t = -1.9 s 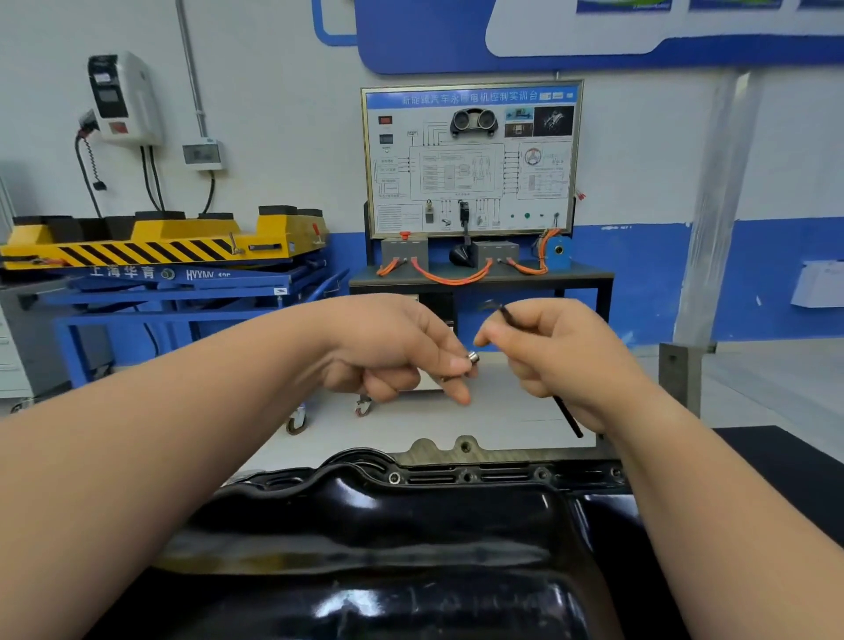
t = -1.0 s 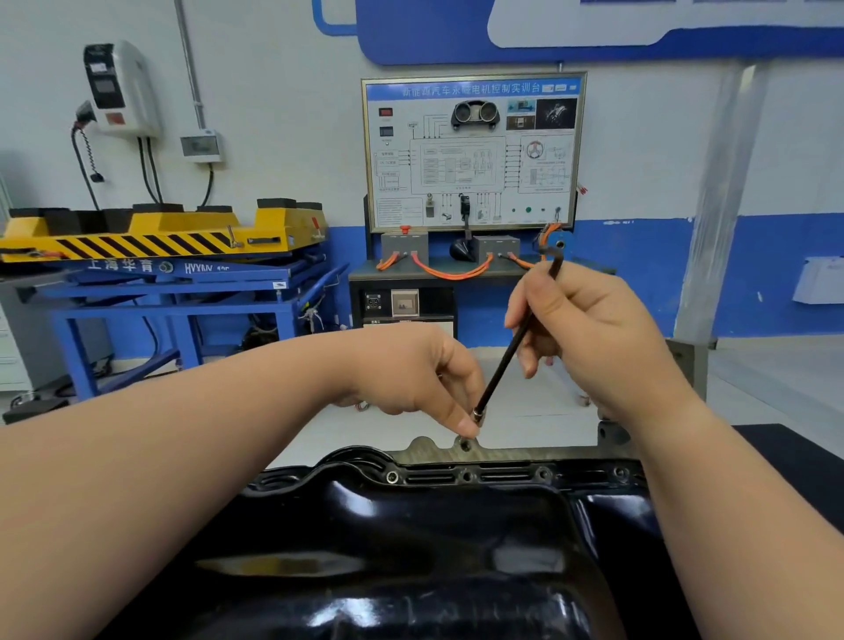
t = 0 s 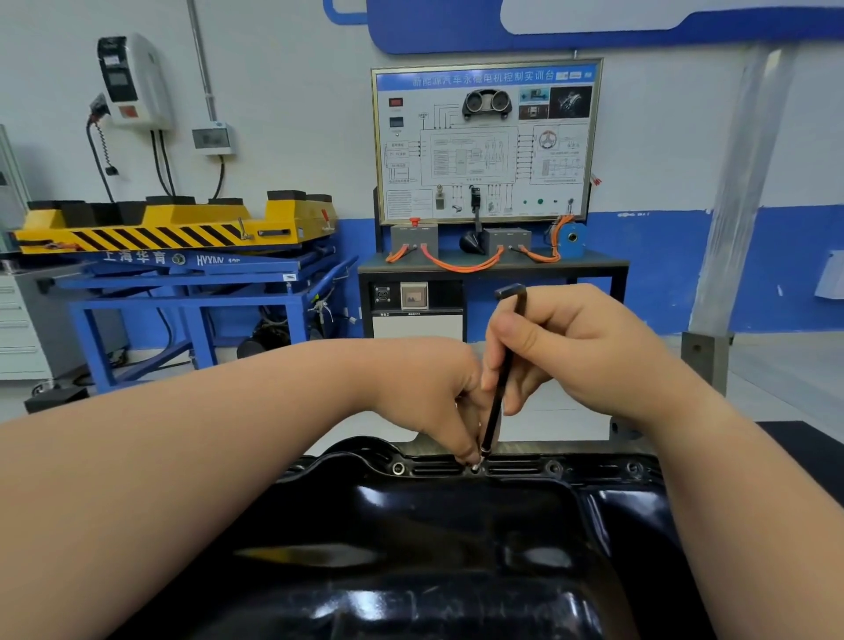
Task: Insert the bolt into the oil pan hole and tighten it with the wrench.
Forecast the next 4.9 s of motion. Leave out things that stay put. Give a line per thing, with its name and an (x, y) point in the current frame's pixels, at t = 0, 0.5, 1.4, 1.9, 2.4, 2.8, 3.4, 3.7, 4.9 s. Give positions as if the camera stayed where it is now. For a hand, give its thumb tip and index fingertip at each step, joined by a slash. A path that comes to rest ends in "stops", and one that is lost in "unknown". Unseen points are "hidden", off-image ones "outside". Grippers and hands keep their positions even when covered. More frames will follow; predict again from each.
black L-shaped hex key: (505, 367) (501, 381) (496, 378) (489, 392) (504, 381) (529, 391) (513, 418) (487, 427) (506, 422)
left hand: (480, 451)/(483, 452) (471, 452)/(479, 445) (475, 463)/(485, 460) (480, 470)/(494, 458) (480, 466)/(485, 461) (479, 461)/(481, 458) (474, 446)/(463, 436) (472, 444)/(457, 449) (488, 464)/(483, 464)
right hand: (490, 318)/(485, 366) (474, 353)/(481, 388) (478, 397)/(465, 405) (466, 424)/(470, 416) (479, 403)/(483, 408) (504, 413)/(491, 420) (488, 446)/(484, 440) (487, 437)/(447, 430) (509, 423)/(469, 413)

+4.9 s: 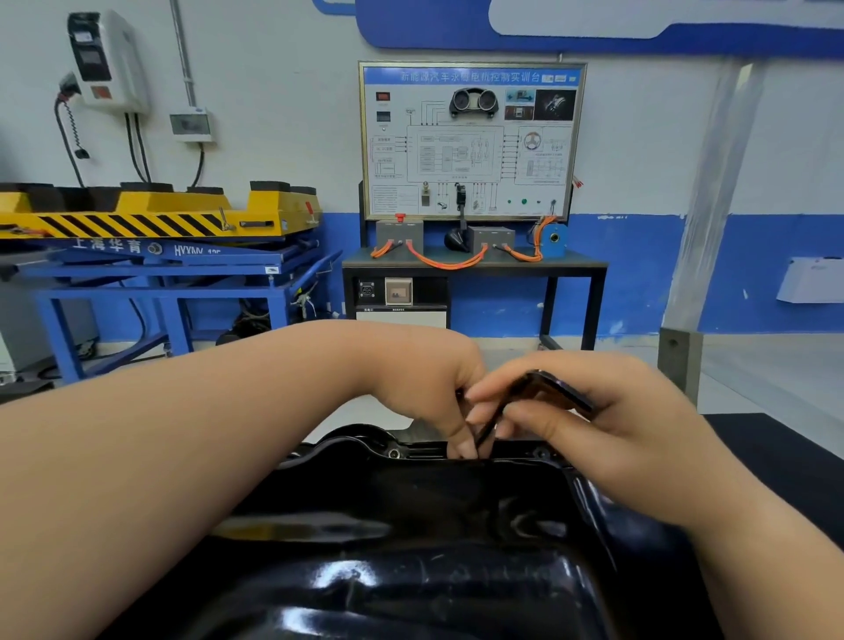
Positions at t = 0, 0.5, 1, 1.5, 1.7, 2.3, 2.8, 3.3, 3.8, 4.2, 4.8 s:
black L-shaped hex key: (502, 406) (506, 389) (514, 400) (502, 408) (507, 401) (500, 392) (510, 402) (511, 402) (496, 405) (492, 407) (493, 417)
left hand: (480, 449)/(476, 449) (477, 444)/(478, 444) (478, 442)/(478, 439) (470, 441)/(467, 446) (475, 437)/(477, 445) (477, 437)/(461, 436) (481, 439)/(487, 442) (479, 443)/(474, 443) (481, 444)/(472, 436) (481, 449)/(487, 441) (478, 455)/(480, 453)
right hand: (505, 407)/(468, 398) (493, 413)/(447, 388) (477, 423)/(457, 397) (455, 435)/(483, 422) (487, 418)/(446, 403) (487, 415)/(452, 394) (477, 424)/(464, 404) (454, 428)/(472, 415) (457, 436)/(482, 421) (485, 418)/(464, 411) (493, 408)/(447, 416)

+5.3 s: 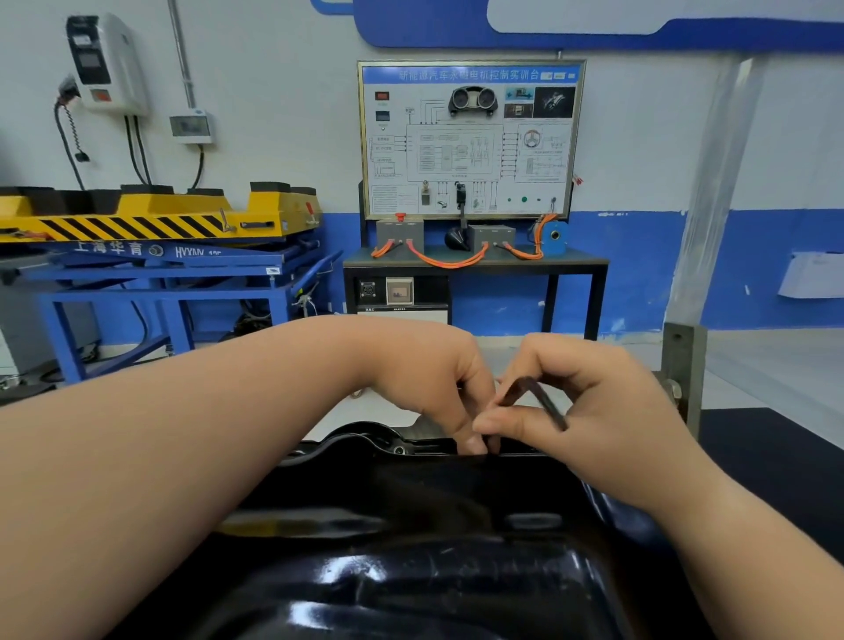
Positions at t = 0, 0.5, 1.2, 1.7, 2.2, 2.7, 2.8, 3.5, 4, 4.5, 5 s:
black L-shaped hex key: (506, 400) (501, 404) (504, 390) (508, 397) (497, 400) (489, 404) (492, 400) (487, 401) (501, 406) (500, 402) (492, 413)
left hand: (491, 448)/(487, 448) (483, 443)/(489, 439) (490, 444)/(489, 442) (486, 441)/(478, 438) (484, 441)/(486, 438) (481, 441)/(489, 437) (482, 438)/(478, 435) (483, 434)/(480, 437) (480, 433)/(470, 432) (479, 441)/(478, 441) (477, 443)/(478, 444)
right hand: (470, 427)/(494, 410) (477, 425)/(476, 416) (469, 412)/(481, 400) (465, 424)/(489, 412) (468, 424)/(481, 414) (475, 417)/(467, 418) (468, 422)/(480, 412) (464, 420)/(468, 405) (471, 418)/(489, 404) (473, 422)/(479, 413) (481, 425)/(464, 419)

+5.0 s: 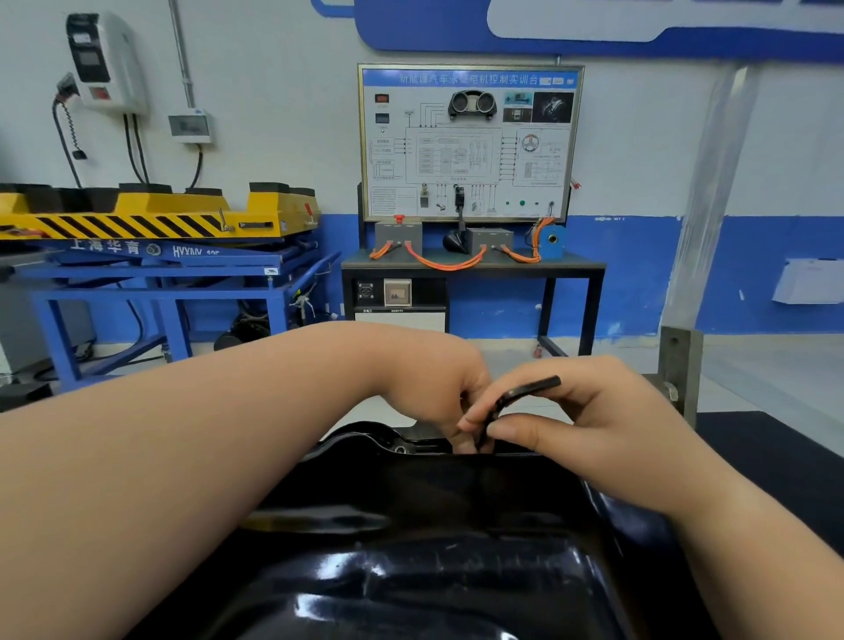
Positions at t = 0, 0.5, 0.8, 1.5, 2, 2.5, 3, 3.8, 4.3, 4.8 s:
black L-shaped hex key: (494, 413) (493, 412) (493, 413) (495, 405) (528, 364) (571, 352) (623, 339) (625, 352) (598, 379) (599, 382)
small silver socket bolt: hidden hidden hidden hidden hidden (512, 346) (577, 331) (551, 431) (553, 446) (560, 442)
left hand: (477, 444)/(479, 444) (485, 443)/(475, 442) (479, 440)/(467, 437) (463, 424)/(461, 423) (492, 375)/(518, 401) (555, 251)/(558, 329) (575, 323)/(572, 326) (558, 425)/(567, 427) (564, 438)/(551, 440) (564, 441)/(551, 428)
right hand: (483, 426)/(466, 419) (485, 424)/(463, 412) (485, 428)/(469, 429) (479, 428)/(458, 428) (525, 351)/(509, 353) (516, 356)/(525, 364) (579, 311)/(576, 344) (638, 298)/(609, 346) (590, 334)/(583, 374) (590, 368)/(575, 388)

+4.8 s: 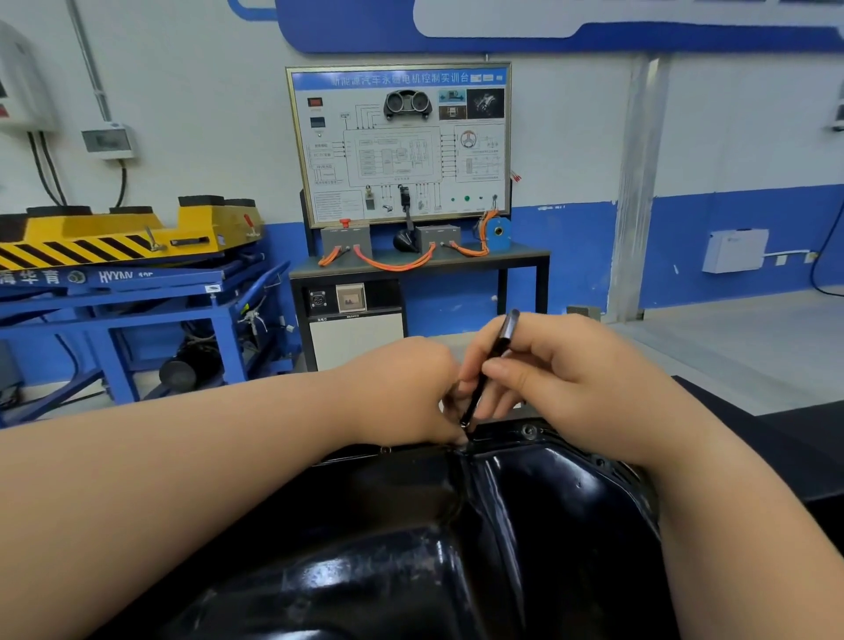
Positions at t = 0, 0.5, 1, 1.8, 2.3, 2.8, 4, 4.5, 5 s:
left hand: (474, 431)/(451, 420) (477, 421)/(469, 437) (474, 433)/(470, 436) (474, 430)/(469, 434) (478, 430)/(457, 432) (456, 419)/(449, 429) (477, 430)/(447, 429) (481, 438)/(451, 427) (478, 430)/(447, 428)
right hand: (481, 357)/(464, 378) (480, 360)/(467, 373) (480, 380)/(465, 393) (477, 392)/(456, 400) (477, 387)/(461, 400) (482, 396)/(455, 408) (460, 401)/(470, 401) (467, 395)/(471, 401) (474, 394)/(451, 395)

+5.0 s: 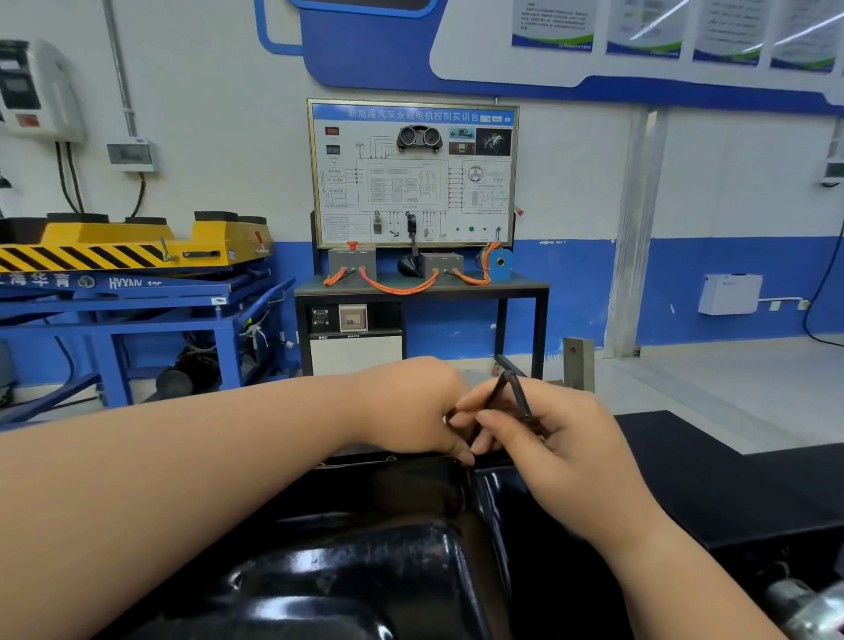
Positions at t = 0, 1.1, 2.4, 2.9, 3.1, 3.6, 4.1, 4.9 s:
left hand: (478, 446)/(451, 441) (483, 446)/(455, 436) (482, 450)/(447, 437) (481, 449)/(451, 443) (477, 445)/(450, 439) (484, 443)/(451, 440) (483, 441)/(450, 435) (482, 435)/(466, 432)
right hand: (478, 410)/(457, 409) (488, 410)/(460, 400) (465, 411)/(490, 414) (463, 427)/(483, 418) (461, 408)/(461, 399) (468, 401)/(474, 392) (458, 406)/(488, 411) (472, 405)/(457, 387)

